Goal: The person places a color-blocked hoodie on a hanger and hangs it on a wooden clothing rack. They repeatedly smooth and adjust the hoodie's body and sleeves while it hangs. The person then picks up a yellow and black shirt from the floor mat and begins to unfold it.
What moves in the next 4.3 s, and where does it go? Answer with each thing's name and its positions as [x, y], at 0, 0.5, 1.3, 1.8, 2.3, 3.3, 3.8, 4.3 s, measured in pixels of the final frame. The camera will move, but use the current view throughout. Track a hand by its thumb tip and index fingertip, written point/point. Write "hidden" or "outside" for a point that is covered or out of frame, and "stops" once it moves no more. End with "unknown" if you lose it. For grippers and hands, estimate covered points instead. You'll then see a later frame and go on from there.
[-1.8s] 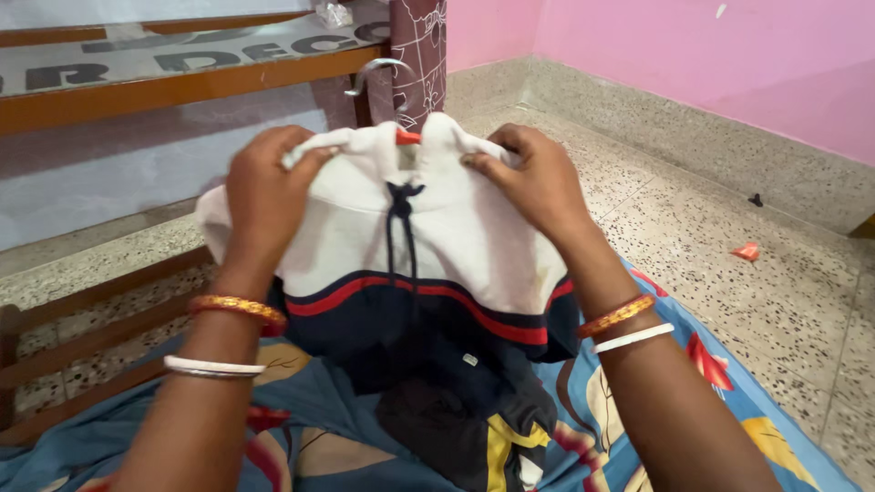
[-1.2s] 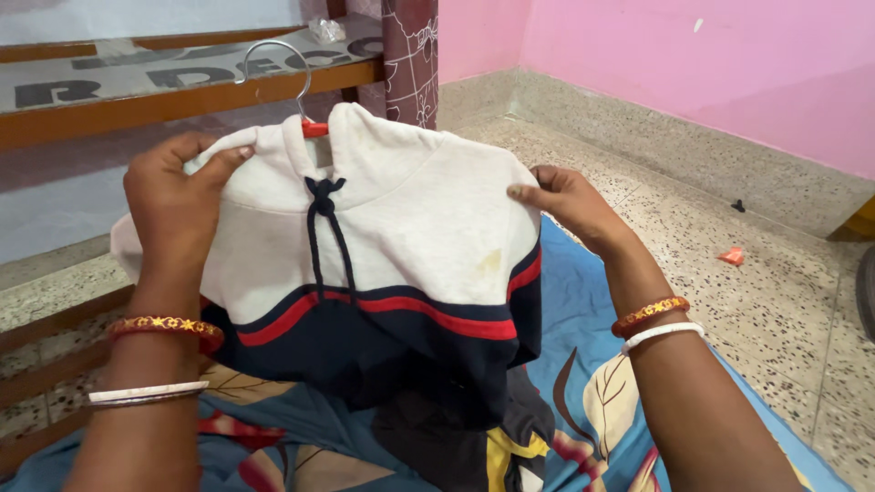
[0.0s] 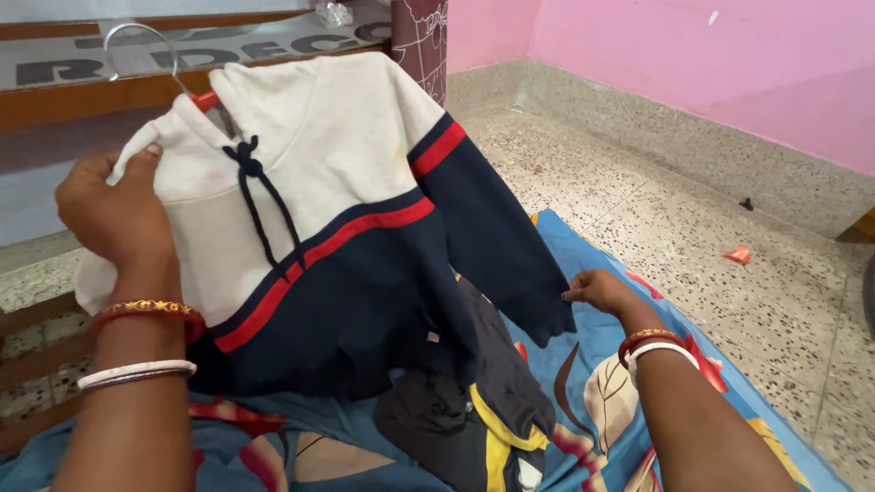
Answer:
white, red and navy hoodie: [321, 246] [333, 243] [343, 237] [367, 281] [378, 317] [379, 317] [393, 309] [396, 304]
red hanger with metal hook: [204, 100] [247, 96] [236, 71] [295, 115] [391, 177] [397, 177] [423, 156] [429, 154]
left hand: [149, 156]/[132, 157] [190, 145]/[174, 145] [177, 128]/[166, 130] [226, 156]/[207, 152] [320, 191]/[308, 185] [328, 190]/[312, 186] [277, 203]/[276, 200] [272, 204]/[265, 203]
right hand: [567, 297]/[576, 298] [582, 251]/[594, 250] [488, 230]/[482, 227] [516, 229]/[517, 224] [461, 198]/[465, 176] [453, 193]/[466, 175] [493, 168]/[506, 167] [499, 167]/[511, 163]

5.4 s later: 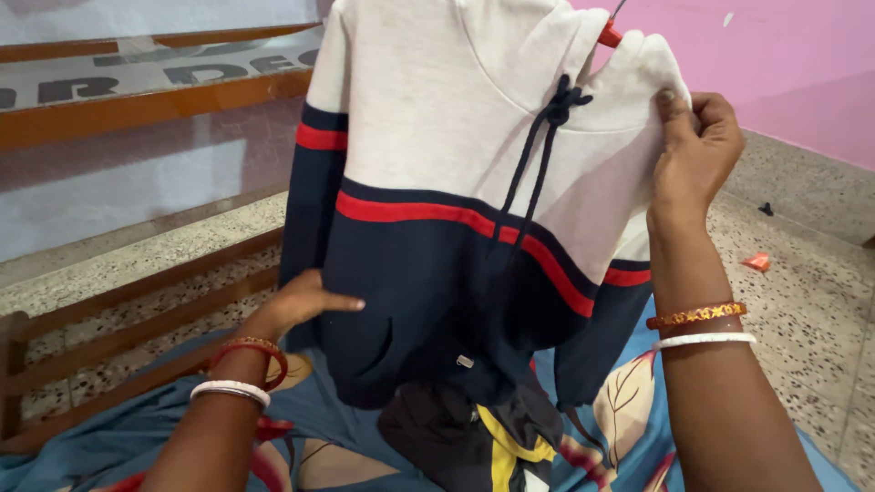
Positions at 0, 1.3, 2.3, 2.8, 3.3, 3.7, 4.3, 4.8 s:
white, red and navy hoodie: [479, 219] [481, 239] [422, 284] [411, 278] [420, 247] [424, 196] outside hidden
red hanger with metal hook: [610, 36] [560, 84] [425, 184] [425, 174] [441, 165] [438, 119] outside hidden
left hand: [359, 308]/[353, 288] [317, 274]/[307, 269] [342, 206]/[325, 201] [342, 187]/[324, 187] [359, 171]/[344, 172] [337, 124]/[318, 128] outside unknown
right hand: [666, 89]/[667, 112] [613, 133]/[616, 151] [491, 194]/[501, 189] [483, 200]/[498, 188] [503, 183]/[512, 185] [518, 140]/[525, 143] outside unknown

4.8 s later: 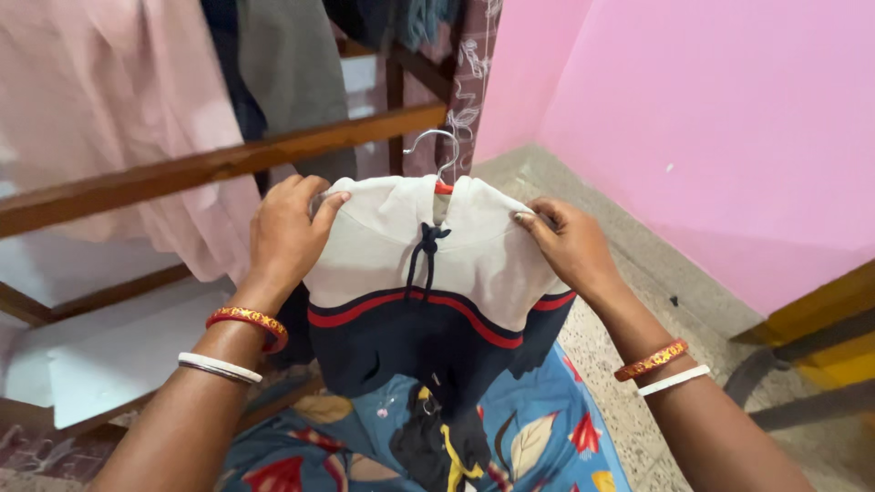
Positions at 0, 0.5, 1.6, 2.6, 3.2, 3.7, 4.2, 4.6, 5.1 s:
white, red and navy hoodie: [424, 291] [361, 249] [152, 118] outside outside outside outside outside outside
red hanger with metal hook: [443, 187] [385, 52] outside outside outside outside outside outside outside
left hand: [347, 196]/[328, 192] [230, 61]/[210, 59] outside outside outside outside outside outside outside
right hand: [523, 218]/[526, 212] [507, 98]/[512, 94] outside outside outside outside outside outside outside

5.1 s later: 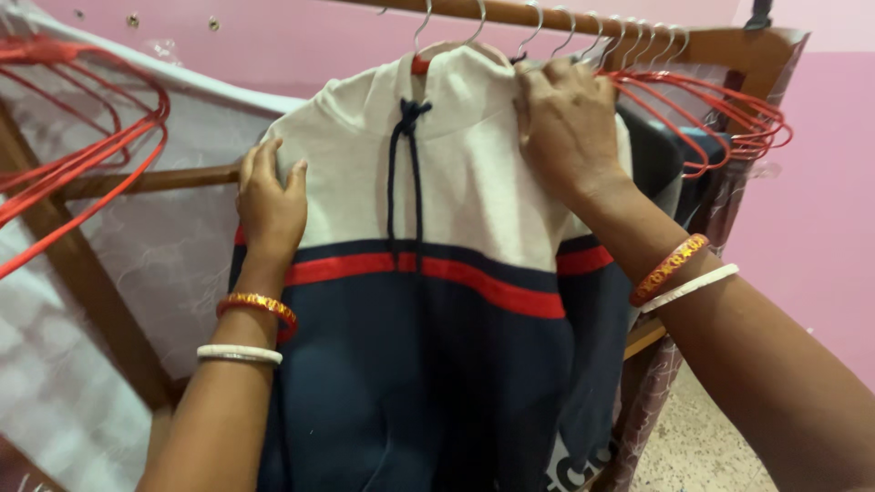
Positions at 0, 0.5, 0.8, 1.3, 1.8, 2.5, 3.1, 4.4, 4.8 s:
white, red and navy hoodie: [424, 280] [419, 287] [435, 298] [454, 289] [450, 291] [459, 289] [471, 287] [449, 286] [452, 296]
left hand: [303, 164]/[280, 141] [262, 258]/[236, 249] [276, 307]/[266, 303] [279, 338]/[281, 331] [263, 334]/[276, 341] [277, 345]/[300, 349] [270, 336]/[285, 335] [319, 347]/[331, 349] [336, 367]/[344, 361]
right hand: [518, 92]/[521, 66] [357, 284]/[355, 259] [303, 385]/[254, 361] [353, 380]/[336, 366] [320, 402]/[298, 384] [307, 367]/[311, 331] [329, 374]/[347, 357] [362, 370]/[361, 343] [374, 428]/[380, 383]

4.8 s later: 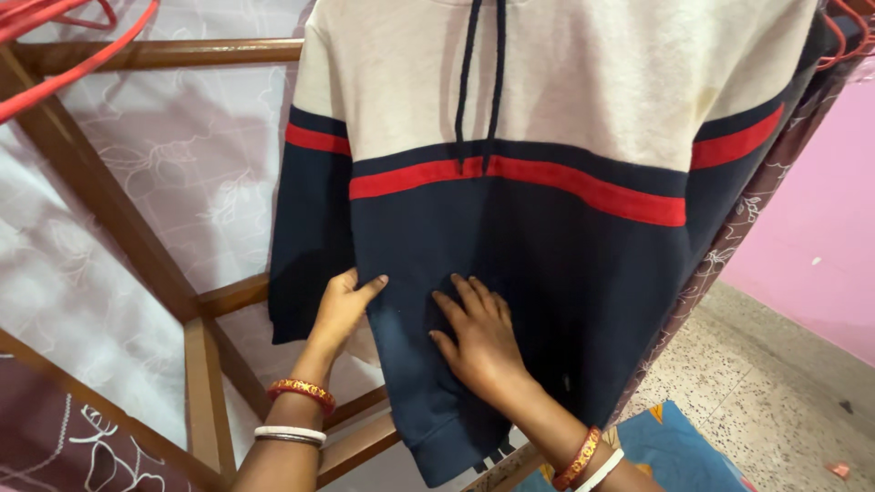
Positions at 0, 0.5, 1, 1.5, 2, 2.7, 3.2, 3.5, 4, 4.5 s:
white, red and navy hoodie: [513, 205] [514, 213] [513, 201] [508, 202] [496, 203] [486, 219] [534, 187] [519, 173] [505, 180] [510, 180]
left hand: [385, 276]/[390, 271] [379, 269]/[385, 264] [372, 256]/[377, 254] [329, 166]/[346, 181] [336, 185]/[325, 180] [304, 190]/[292, 178] [360, 52]/[344, 27] outside outside outside
right hand: [436, 336]/[439, 292] [492, 293]/[496, 249] [576, 263]/[590, 207] [674, 190]/[738, 124] [658, 225]/[666, 209] [660, 234]/[682, 201] [694, 66]/outside outside outside [807, 8]/outside

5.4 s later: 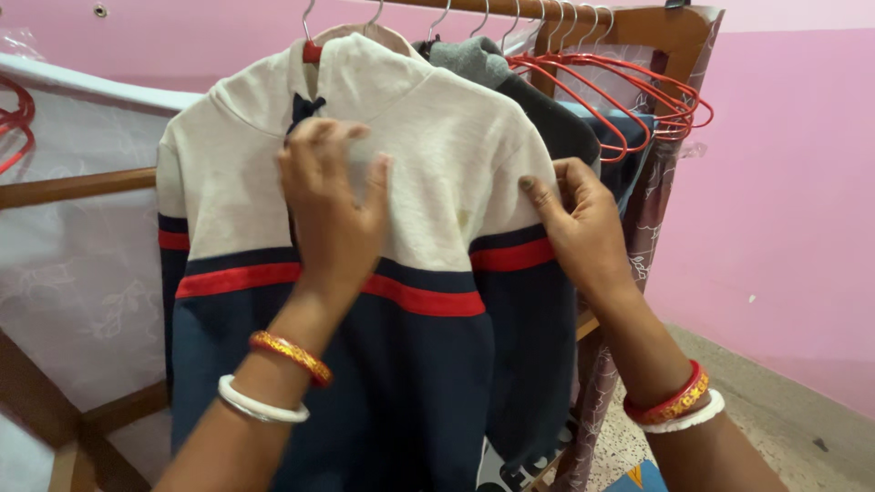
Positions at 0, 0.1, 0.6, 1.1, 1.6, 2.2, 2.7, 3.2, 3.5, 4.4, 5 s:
white, red and navy hoodie: [349, 301] [339, 298] [367, 315] [367, 316] [352, 309] [357, 309] [351, 307] [344, 306] [334, 308] [331, 313] [382, 332]
left hand: [386, 160]/[359, 127] [451, 205]/[417, 163] [455, 254]/[464, 240] [511, 305]/[510, 294] [486, 324]/[476, 320] [487, 314]/[482, 304] [504, 351]/[490, 333] [506, 384]/[501, 369] [487, 391]/[478, 406] [538, 452]/[532, 446] [564, 406]/[544, 388]
right hand: [526, 179]/[528, 182] [521, 199]/[525, 199] [552, 241]/[552, 230] [572, 266]/[567, 258] [570, 269]/[566, 273] [578, 279]/[571, 276] [564, 301]/[565, 299] [555, 347]/[556, 340] [565, 378]/[563, 372] [588, 440]/[586, 429] [617, 414]/[622, 396]

